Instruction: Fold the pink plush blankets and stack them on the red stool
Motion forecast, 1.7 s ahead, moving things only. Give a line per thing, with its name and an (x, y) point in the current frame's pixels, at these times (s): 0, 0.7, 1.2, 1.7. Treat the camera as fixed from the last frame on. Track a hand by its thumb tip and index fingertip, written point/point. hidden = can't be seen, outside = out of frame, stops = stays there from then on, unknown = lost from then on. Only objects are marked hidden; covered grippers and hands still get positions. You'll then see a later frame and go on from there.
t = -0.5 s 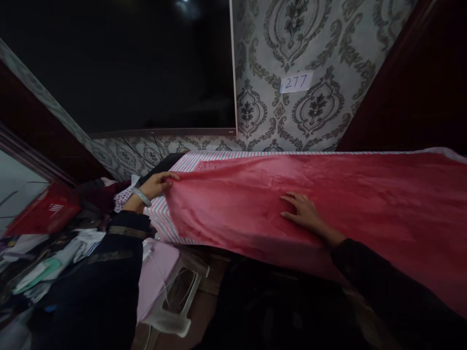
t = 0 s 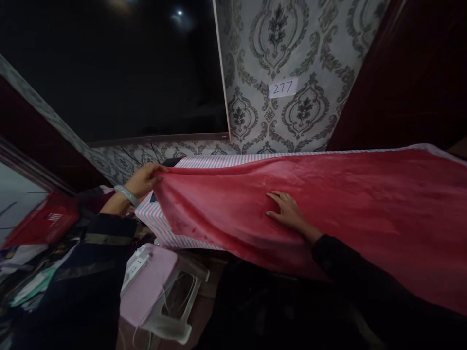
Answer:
pink plush blanket: (321, 204) (337, 211) (363, 192) (295, 166)
left hand: (162, 179)/(166, 174) (159, 152)/(162, 152) (152, 115)/(151, 115) (152, 113)/(155, 110)
right hand: (266, 212)/(265, 195) (295, 190)/(287, 189) (387, 102)/(383, 109) (294, 110)/(301, 111)

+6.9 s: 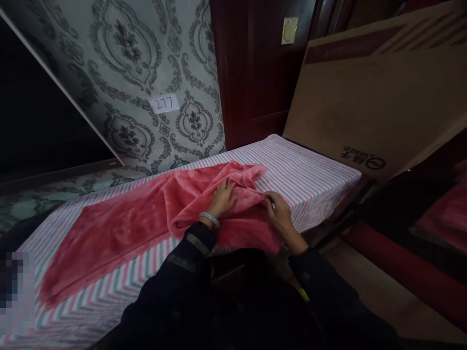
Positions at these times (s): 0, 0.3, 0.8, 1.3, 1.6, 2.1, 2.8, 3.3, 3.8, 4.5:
pink plush blanket: (169, 207) (168, 209) (168, 211) (166, 212) (166, 210) (168, 211) (179, 213) (175, 217) (170, 213) (166, 210)
left hand: (237, 197)/(239, 186) (253, 203)/(256, 202) (249, 194)/(244, 199) (249, 196)/(245, 200) (251, 198)/(246, 203) (250, 207)/(247, 210) (191, 265)/(208, 253) (190, 193)/(196, 196) (219, 234)/(234, 224) (243, 208)/(246, 212)
right hand: (266, 201)/(261, 197) (263, 198)/(259, 194) (273, 234)/(270, 226) (270, 237)/(270, 231) (267, 247)/(266, 245) (244, 259)/(243, 254) (261, 227)/(259, 227) (263, 197)/(265, 197) (253, 198)/(257, 198) (250, 191)/(246, 193)

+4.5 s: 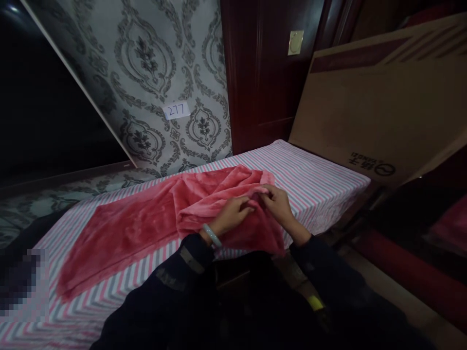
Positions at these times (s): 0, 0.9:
left hand: (252, 209)/(255, 213) (242, 214)/(244, 205)
right hand: (258, 193)/(255, 194) (266, 190)/(265, 194)

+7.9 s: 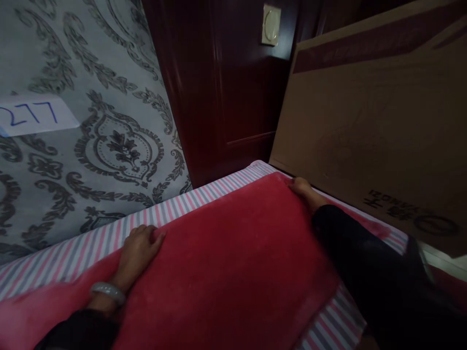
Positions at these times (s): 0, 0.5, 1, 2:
pink plush blanket: (197, 277) (201, 257) (205, 256) (179, 244)
left hand: (163, 233)/(158, 235) (163, 206)/(158, 209) (171, 212)/(169, 216) (255, 302)/(265, 266)
right hand: (286, 184)/(287, 185) (295, 162)/(297, 161) unknown

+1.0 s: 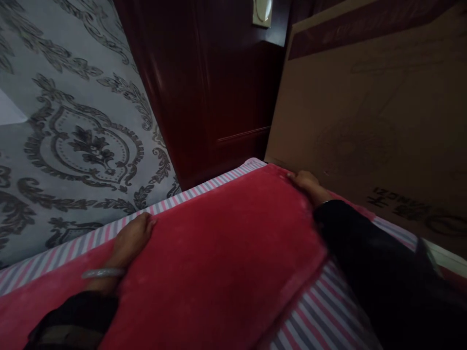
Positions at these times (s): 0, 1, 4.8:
pink plush blanket: (193, 267) (164, 255) outside
left hand: (153, 219)/(151, 224) (249, 330)/(260, 282) unknown

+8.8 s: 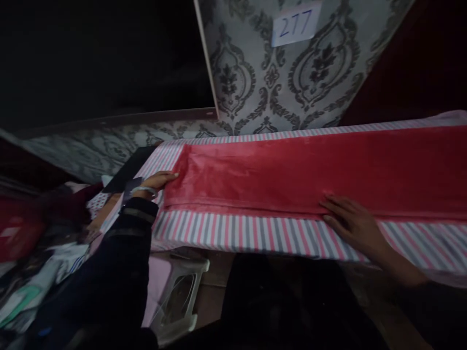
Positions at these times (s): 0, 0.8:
left hand: (186, 175)/(179, 177) (176, 192)/(168, 194)

